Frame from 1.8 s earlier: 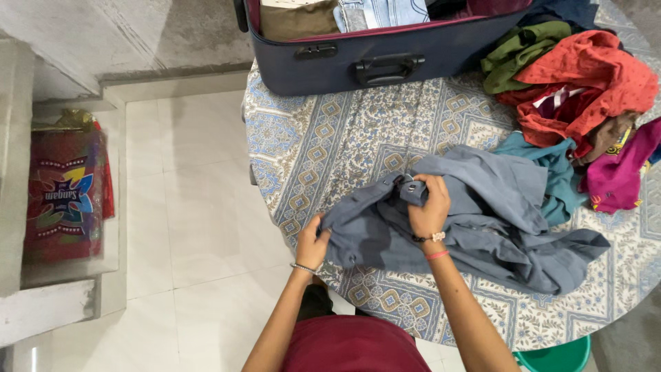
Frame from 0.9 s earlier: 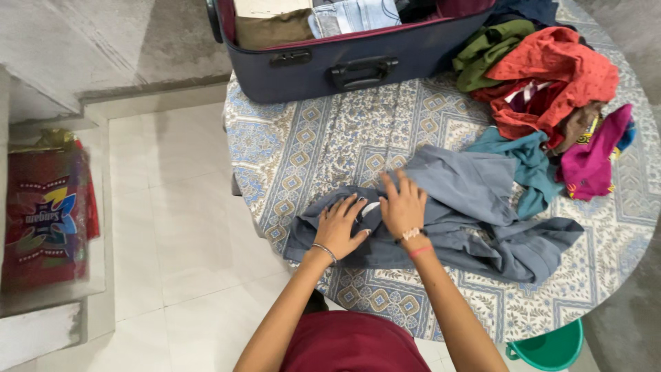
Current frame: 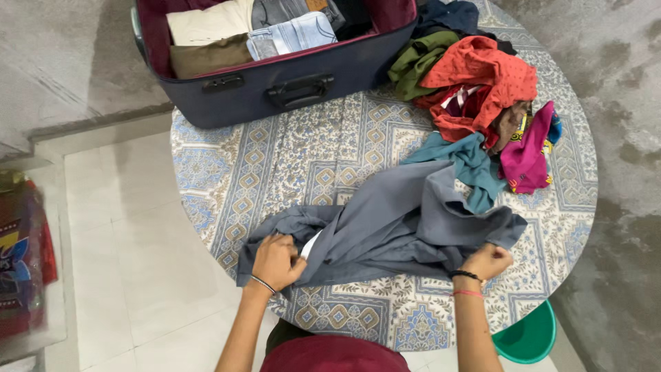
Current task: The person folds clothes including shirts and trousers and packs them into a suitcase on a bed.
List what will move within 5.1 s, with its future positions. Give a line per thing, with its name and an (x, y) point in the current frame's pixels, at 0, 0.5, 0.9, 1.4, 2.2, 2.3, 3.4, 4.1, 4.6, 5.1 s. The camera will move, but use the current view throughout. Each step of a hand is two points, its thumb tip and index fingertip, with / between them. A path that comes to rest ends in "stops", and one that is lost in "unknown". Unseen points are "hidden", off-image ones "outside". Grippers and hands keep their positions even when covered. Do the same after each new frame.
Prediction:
grey-blue trousers: (382, 232) (387, 236) (386, 239) (388, 241) (393, 233) (395, 230) (399, 233) (375, 225) (384, 221) (385, 217)
left hand: (303, 260)/(292, 260) (342, 219)/(336, 219) (333, 233)/(331, 232) (330, 235)/(334, 220) (321, 205)/(314, 207) (311, 204)/(306, 197) (308, 205)/(308, 197) (242, 138)/(240, 135) (281, 187)/(262, 182) (270, 181)/(275, 163)
right hand: (494, 242)/(499, 245) (389, 194)/(380, 174) (365, 210)/(376, 190) (397, 239)/(397, 219) (339, 221)/(337, 213) (345, 224)/(335, 206) (326, 216)/(324, 208) (402, 206)/(402, 194) (406, 201)/(406, 192) (415, 191)/(418, 183)

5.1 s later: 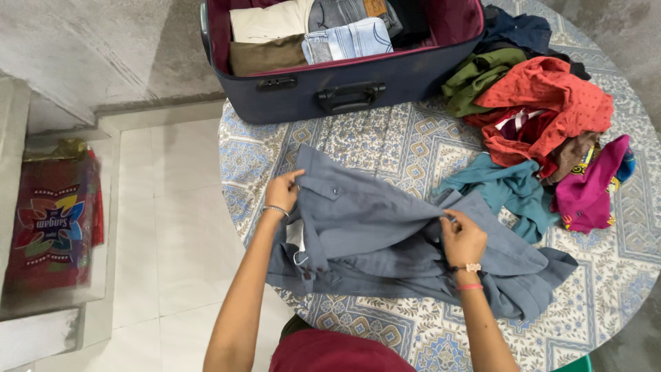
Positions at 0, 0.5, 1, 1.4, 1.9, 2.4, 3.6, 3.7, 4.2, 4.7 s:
grey-blue trousers: (408, 243) (400, 211) (394, 206) (398, 211) (397, 210) (390, 212) (340, 193) (342, 197) (360, 203) (357, 208)
left hand: (296, 189)/(304, 172) (300, 107)/(296, 101) (297, 165)/(295, 159) (297, 205)/(284, 198) (293, 223)/(285, 200) (275, 236)/(278, 220) (223, 215)/(216, 204) (224, 215)/(215, 202) (231, 243)/(216, 221) (222, 257)/(217, 251)
right hand: (443, 220)/(448, 212) (441, 165)/(456, 145) (413, 180)/(423, 146) (335, 252)/(326, 227) (338, 276)/(333, 262) (317, 272)/(315, 268) (290, 100)/(280, 83) (283, 108)/(273, 84) (281, 180)/(284, 174) (257, 206)/(249, 197)

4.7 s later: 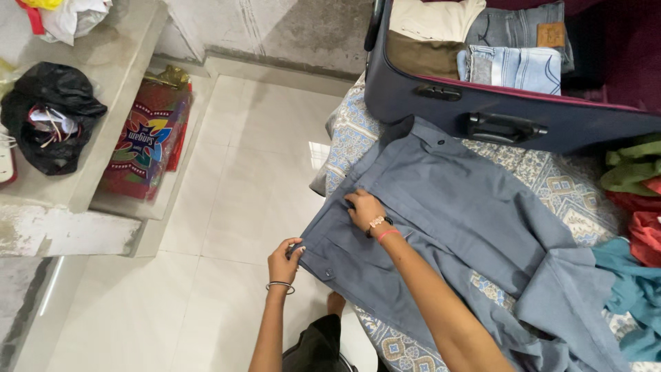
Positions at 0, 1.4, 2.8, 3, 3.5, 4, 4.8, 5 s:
grey-blue trousers: (460, 253) (481, 274) (489, 297) (486, 295) (501, 311) (509, 309) (591, 368) (518, 316)
left hand: (303, 248)/(300, 240) (387, 276)/(390, 249) outside outside outside outside outside outside
right hand: (350, 210)/(345, 197) (422, 337)/(424, 311) outside outside outside outside outside outside

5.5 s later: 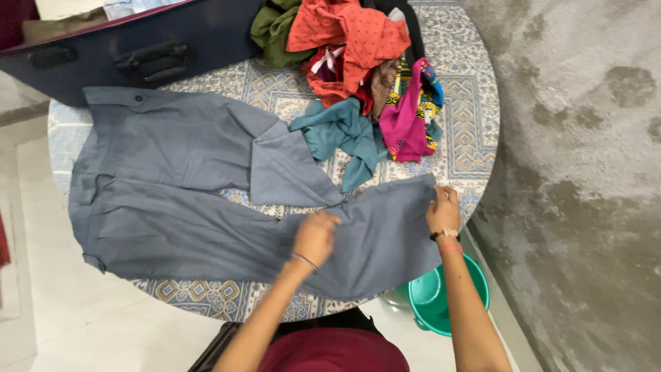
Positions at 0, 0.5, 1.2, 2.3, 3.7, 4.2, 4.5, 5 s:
grey-blue trousers: (219, 193) (220, 191) (231, 189) (231, 190) (218, 190) (210, 190) (186, 187) (182, 173)
left hand: (329, 225)/(336, 224) (267, 231)/(261, 221) (322, 268)/(319, 257) (202, 270)/(195, 271) (114, 267)/(99, 268) (89, 256)/(85, 257) (78, 215)/(69, 206) (104, 181)/(97, 187)
right hand: (435, 204)/(436, 188) (427, 189)/(435, 183) (449, 214)/(467, 204) (263, 287)/(255, 274) (170, 217)/(164, 210) (135, 237)/(127, 230) (130, 186)/(122, 177) (103, 109)/(90, 90)

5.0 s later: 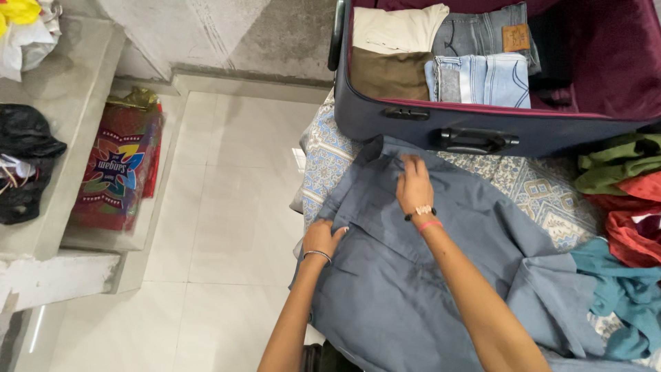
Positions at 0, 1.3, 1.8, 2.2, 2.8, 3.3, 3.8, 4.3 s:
grey-blue trousers: (454, 279) (474, 296) (481, 306) (467, 313) (494, 334) (517, 338) (525, 335) (548, 342)
left hand: (345, 228)/(331, 227) (325, 227)/(314, 230) (332, 254)/(316, 241) (447, 330)/(448, 309) outside/(520, 357) outside/(587, 363) (625, 317)/outside outside
right hand: (399, 175)/(401, 154) (399, 306)/(399, 293) (435, 344)/(433, 337) (551, 320)/(581, 317) outside outside outside outside

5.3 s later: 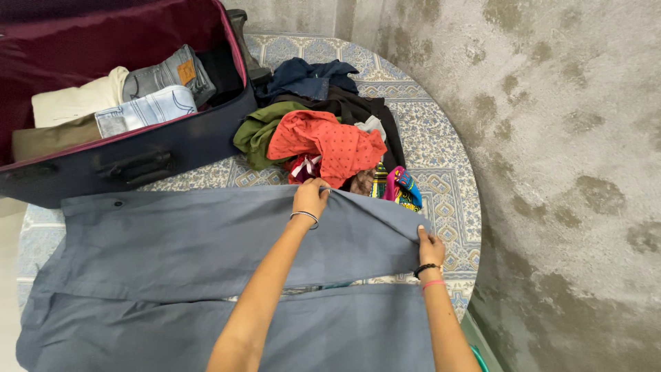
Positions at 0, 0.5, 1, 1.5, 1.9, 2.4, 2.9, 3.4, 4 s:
grey-blue trousers: (227, 289) (227, 291) (225, 286) (230, 289) (232, 292) (241, 293) (238, 291) (234, 288) (234, 295)
left hand: (327, 191)/(326, 187) (331, 190)/(332, 181) (316, 291)/(321, 283) (285, 344)/(289, 332) outside/(303, 361) (246, 334)/(254, 315) (246, 305)/(245, 291) outside outside
right hand: (420, 224)/(423, 233) (452, 197)/(442, 190) (423, 242)/(434, 238) (423, 286)/(434, 284) (431, 290)/(442, 291) (431, 299)/(446, 296) (441, 304)/(446, 301) (433, 323)/(448, 326) (436, 348)/(452, 338)

